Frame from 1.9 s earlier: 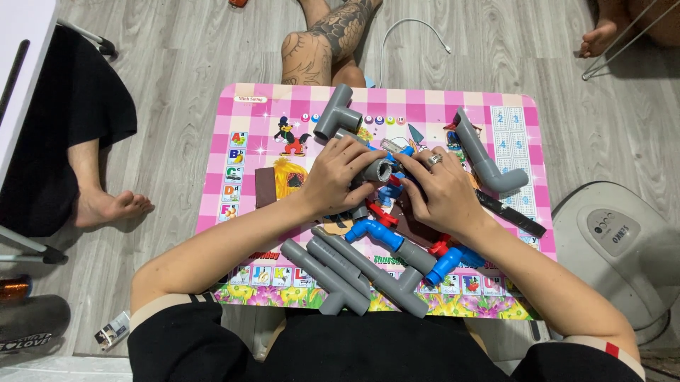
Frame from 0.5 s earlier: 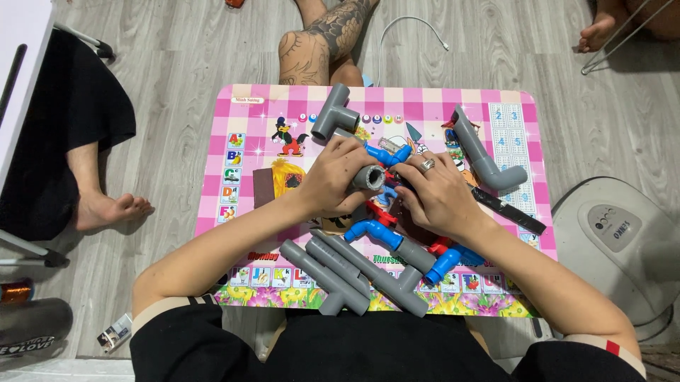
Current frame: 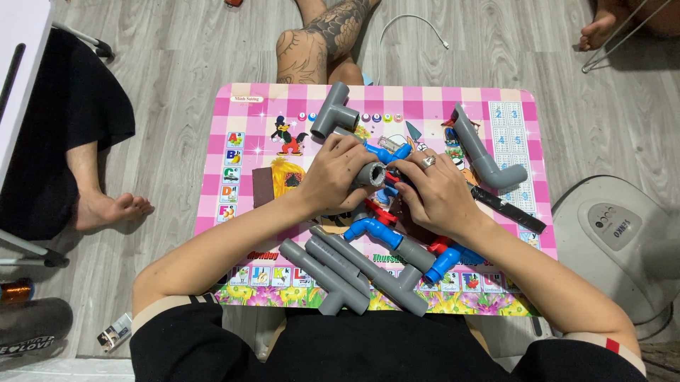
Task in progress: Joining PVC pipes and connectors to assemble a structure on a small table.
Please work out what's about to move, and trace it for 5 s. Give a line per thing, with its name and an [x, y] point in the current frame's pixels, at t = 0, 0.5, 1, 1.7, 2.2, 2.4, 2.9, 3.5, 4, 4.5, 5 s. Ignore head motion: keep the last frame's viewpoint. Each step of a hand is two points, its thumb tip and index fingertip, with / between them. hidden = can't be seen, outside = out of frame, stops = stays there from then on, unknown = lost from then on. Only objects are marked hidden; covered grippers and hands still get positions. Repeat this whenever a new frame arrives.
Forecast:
short gray PVC pipe with rough end: [368, 174] [374, 178] [369, 186] [368, 177] [374, 179] [375, 181] [370, 182] [377, 184] [354, 205] [361, 197] [362, 194]
small dark hand tool: [402, 177] [403, 177] [402, 177] [399, 177] [401, 176] [401, 176] [401, 179] [400, 182] [411, 199] [404, 193] [405, 193]
left hand: [381, 184]/[379, 160] [384, 184]/[381, 163] [381, 197]/[381, 185] [384, 188]/[380, 165] [384, 184]/[383, 164] [386, 191]/[381, 171] [386, 197]/[384, 170] [386, 197]/[384, 171] [360, 222]/[365, 204] [365, 216]/[368, 185] [364, 214]/[367, 182]
right hand: [395, 182]/[392, 165] [393, 181]/[393, 163] [395, 192]/[395, 171] [393, 183]/[392, 165] [393, 181]/[394, 160] [393, 183]/[396, 165] [394, 185]/[394, 167] [392, 186]/[394, 167] [407, 196]/[408, 181] [401, 191]/[397, 175] [399, 191]/[397, 173]

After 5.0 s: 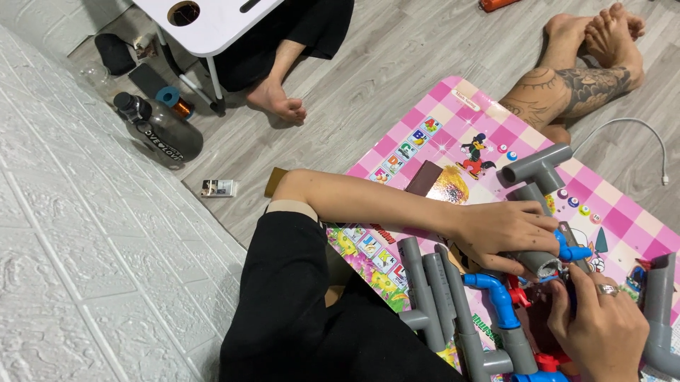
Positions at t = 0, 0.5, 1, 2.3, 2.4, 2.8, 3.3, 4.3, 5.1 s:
short gray PVC pipe with rough end: [535, 261] [538, 260] [538, 259] [556, 245] [563, 250] [569, 253] [567, 254] [563, 258] [560, 254]
small dark hand tool: [569, 289] [569, 290] [568, 293] [594, 275] [602, 278] [610, 281] [607, 279] [583, 278] [590, 276]
left hand: [520, 278]/[555, 256] [518, 276]/[550, 257] [519, 277]/[557, 255] [558, 267]/[584, 240] [564, 268]/[591, 243] [573, 272]/[596, 246] [571, 271]/[599, 247] [572, 284]/[569, 261] [569, 273]/[577, 249]
right hand: [564, 282]/[578, 265] [562, 281]/[577, 266] [562, 282]/[577, 266] [588, 278]/[599, 240] [595, 279]/[606, 241] [602, 279]/[613, 244] [598, 278]/[615, 243] [585, 285]/[599, 262] [583, 277]/[596, 249]

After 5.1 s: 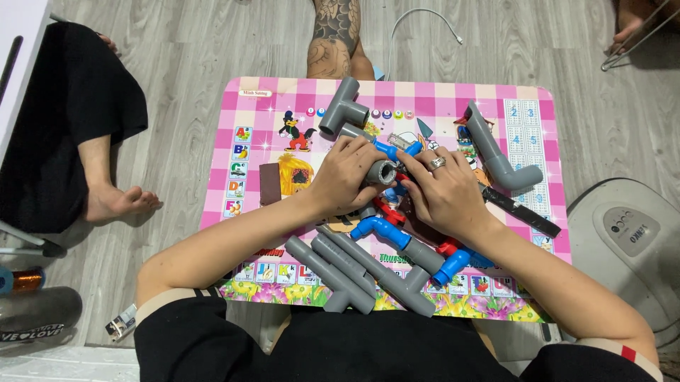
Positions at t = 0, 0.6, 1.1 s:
left hand: [392, 181]/[388, 159] [393, 181]/[390, 161] [387, 192]/[383, 176]
right hand: [401, 178]/[399, 150] [401, 178]/[399, 152] [402, 184]/[406, 166]

